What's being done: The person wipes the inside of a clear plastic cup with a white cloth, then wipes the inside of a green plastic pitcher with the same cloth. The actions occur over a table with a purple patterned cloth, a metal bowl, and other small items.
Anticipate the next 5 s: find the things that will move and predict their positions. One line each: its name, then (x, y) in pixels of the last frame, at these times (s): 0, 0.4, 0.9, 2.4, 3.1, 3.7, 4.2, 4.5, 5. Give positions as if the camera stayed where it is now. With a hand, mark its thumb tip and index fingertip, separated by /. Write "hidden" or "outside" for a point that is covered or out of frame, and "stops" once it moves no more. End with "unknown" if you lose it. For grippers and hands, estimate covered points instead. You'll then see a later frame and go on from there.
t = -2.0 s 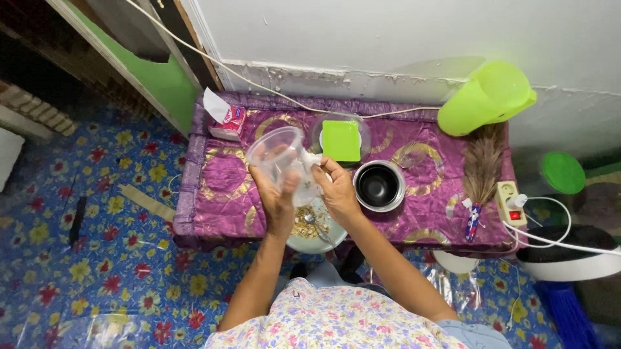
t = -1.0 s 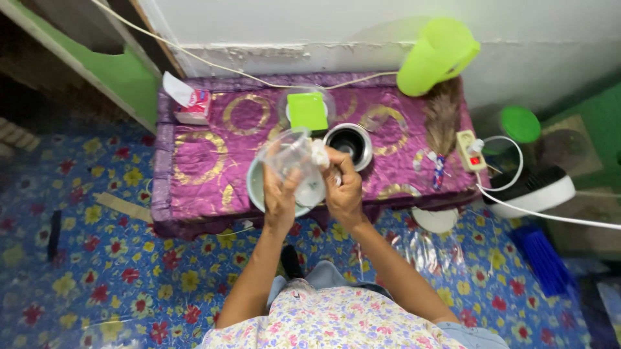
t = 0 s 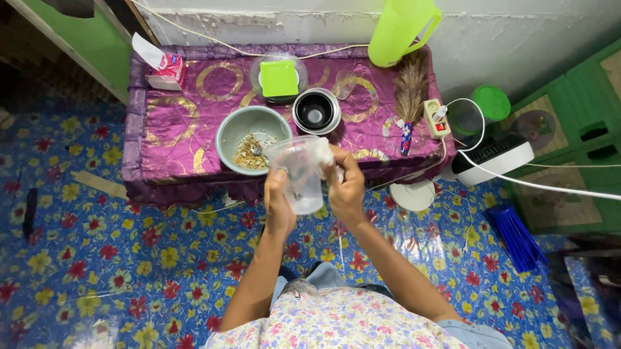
clear plastic cup: (299, 174) (297, 168) (277, 135) (242, 79) (257, 61) (256, 56) (243, 74) (219, 84) (205, 94)
crumpled white cloth: (321, 153) (316, 145) (298, 114) (277, 73) (263, 50) (284, 43) (269, 58) (236, 87) (223, 98)
left hand: (279, 175)/(290, 152) (284, 173)/(280, 144) (264, 134)/(261, 113) (238, 75)/(231, 63) (249, 53)/(249, 49) (255, 52)/(242, 42) (243, 72)/(228, 55) (217, 80)/(205, 72) (186, 82)/(194, 79)
right hand: (324, 161)/(323, 163) (315, 152)/(315, 148) (297, 119)/(299, 116) (269, 76)/(272, 73) (265, 57)/(264, 52) (280, 51)/(282, 48) (266, 63)/(269, 61) (237, 94)/(240, 92) (223, 105)/(226, 105)

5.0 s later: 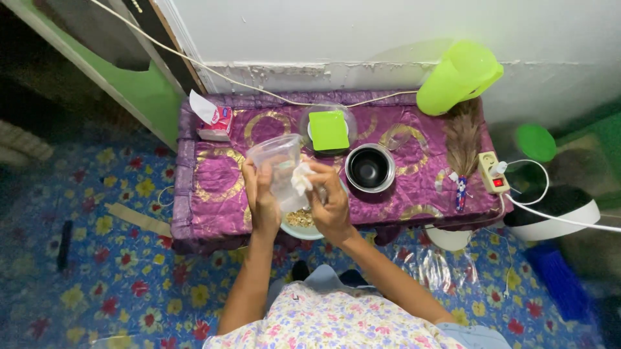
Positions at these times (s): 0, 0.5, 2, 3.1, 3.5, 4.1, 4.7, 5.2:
clear plastic cup: (281, 171) (309, 200) (358, 242) (307, 168) (293, 160) (337, 197) (375, 253) (374, 264)
crumpled white cloth: (302, 177) (330, 194) (374, 244) (320, 164) (344, 167) (354, 202) (378, 229) (373, 241)
left hand: (268, 163)/(267, 152) (310, 191)/(288, 175) (362, 247)/(333, 217) (310, 163)/(291, 151) (294, 159)/(272, 144) (355, 220)/(329, 177) (391, 271)/(377, 231) (390, 285)/(369, 245)
right hand: (304, 185)/(304, 183) (333, 201)/(334, 200) (377, 249)/(378, 247) (324, 168)/(323, 166) (348, 172)/(346, 171) (361, 207)/(350, 198) (379, 228)/(372, 223) (388, 253)/(373, 256)

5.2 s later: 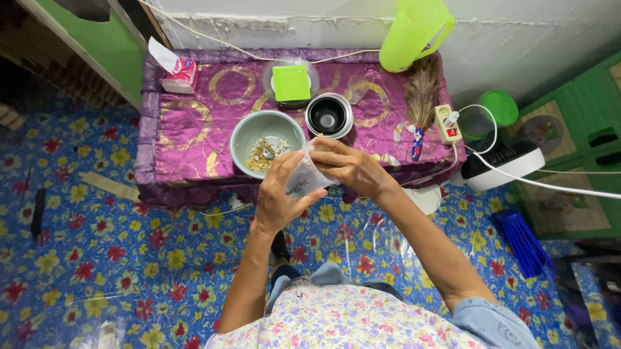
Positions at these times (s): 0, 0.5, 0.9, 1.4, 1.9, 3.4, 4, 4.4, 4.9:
clear plastic cup: (309, 172) (286, 155) (272, 126) (246, 97) (229, 80) (285, 43) (259, 54) (261, 83) (247, 88)
crumpled white cloth: (310, 155) (307, 150) (296, 129) (272, 102) (264, 106) (296, 48) (267, 58) (276, 78) (256, 80)
left hand: (324, 192)/(303, 152) (292, 158)/(279, 132) (269, 121)/(259, 103) (239, 91)/(238, 77) (221, 66)/(223, 55) (287, 33)/(271, 31) (247, 47)/(240, 38) (256, 83)/(251, 60) (229, 75)/(241, 70)
right hand: (324, 166)/(311, 169) (313, 157)/(309, 148) (298, 132)/(285, 143) (269, 127)/(259, 108) (267, 106)/(257, 97) (300, 54)/(292, 32) (275, 69)/(263, 59) (278, 79)/(269, 85) (264, 92)/(257, 76)

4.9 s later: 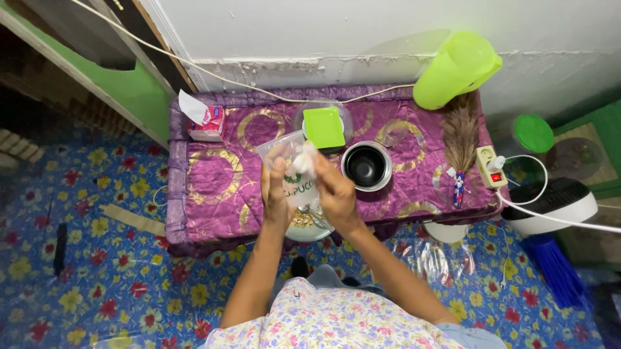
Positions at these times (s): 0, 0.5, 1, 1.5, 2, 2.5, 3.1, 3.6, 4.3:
clear plastic cup: (293, 170) (325, 178) (361, 222) (387, 242) (372, 228) (340, 187) (316, 166) (321, 172) (338, 197)
crumpled white cloth: (304, 161) (333, 193) (377, 232) (396, 255) (388, 223) (357, 186) (333, 158) (334, 156) (361, 211)
left hand: (277, 162)/(284, 146) (311, 177)/(307, 159) (374, 217)/(348, 201) (398, 245)/(361, 220) (381, 241)/(345, 206) (348, 189)/(315, 165) (325, 174)/(299, 146) (328, 180)/(303, 145) (342, 198)/(310, 171)
right hand: (312, 172)/(305, 158) (340, 206)/(331, 197) (379, 239)/(376, 228) (402, 265)/(397, 256) (388, 228)/(384, 220) (364, 189)/(358, 182) (334, 168)/(332, 152) (347, 163)/(344, 149) (366, 218)/(367, 204)

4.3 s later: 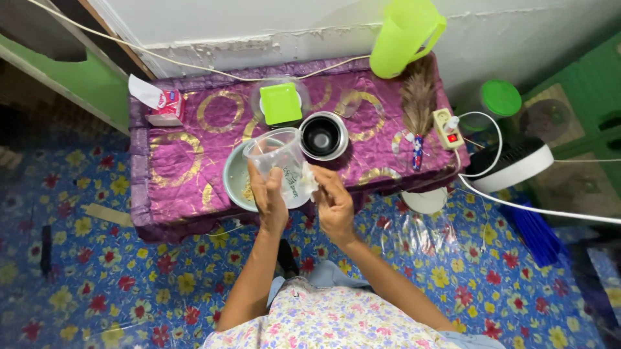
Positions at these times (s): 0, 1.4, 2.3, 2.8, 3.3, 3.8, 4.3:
clear plastic cup: (280, 166) (292, 184) (238, 155) (239, 143) (247, 132) (243, 144) (224, 161)
crumpled white cloth: (307, 178) (317, 168) (266, 136) (250, 130) (258, 115) (241, 133) (214, 149)
left hand: (279, 164)/(256, 144) (314, 199)/(280, 163) (227, 154)/(235, 123) (238, 134)/(235, 121) (237, 117)/(219, 110) (205, 137)/(222, 123) (203, 151)/(203, 137)
right hand: (313, 186)/(311, 171) (328, 166)/(317, 164) (270, 143)/(266, 132) (264, 136)/(245, 122) (274, 123)/(252, 107) (254, 136)/(233, 130) (230, 148)/(205, 145)

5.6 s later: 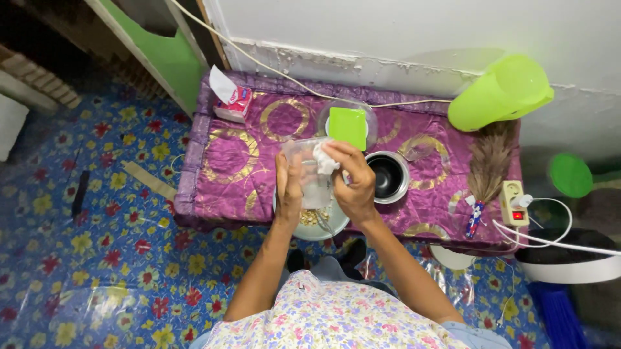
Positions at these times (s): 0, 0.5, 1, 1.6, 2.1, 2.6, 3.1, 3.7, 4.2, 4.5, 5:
clear plastic cup: (310, 173) (326, 166) (320, 163) (288, 157) (284, 157) (322, 174) (378, 234) (382, 253) (374, 238) (366, 220) (360, 208)
crumpled white cloth: (325, 158) (354, 153) (337, 152) (300, 173) (328, 168) (352, 188) (388, 213) (399, 252) (382, 239) (374, 226) (361, 214)
left hand: (297, 158)/(291, 147) (329, 158)/(323, 137) (302, 155)/(308, 150) (286, 152)/(278, 139) (266, 164)/(266, 136) (330, 196)/(298, 152) (390, 258)/(369, 203) (396, 270)/(369, 218) (385, 259)/(364, 217) (372, 233)/(367, 204) (368, 224)/(363, 190)
right hand: (335, 165)/(323, 148) (354, 157)/(354, 146) (341, 158)/(336, 144) (307, 177)/(294, 170) (324, 176)/(325, 166) (347, 191)/(348, 181) (387, 227)/(383, 223) (390, 258)/(395, 246) (395, 239)/(386, 232) (382, 231)/(378, 218) (365, 205)/(355, 205)

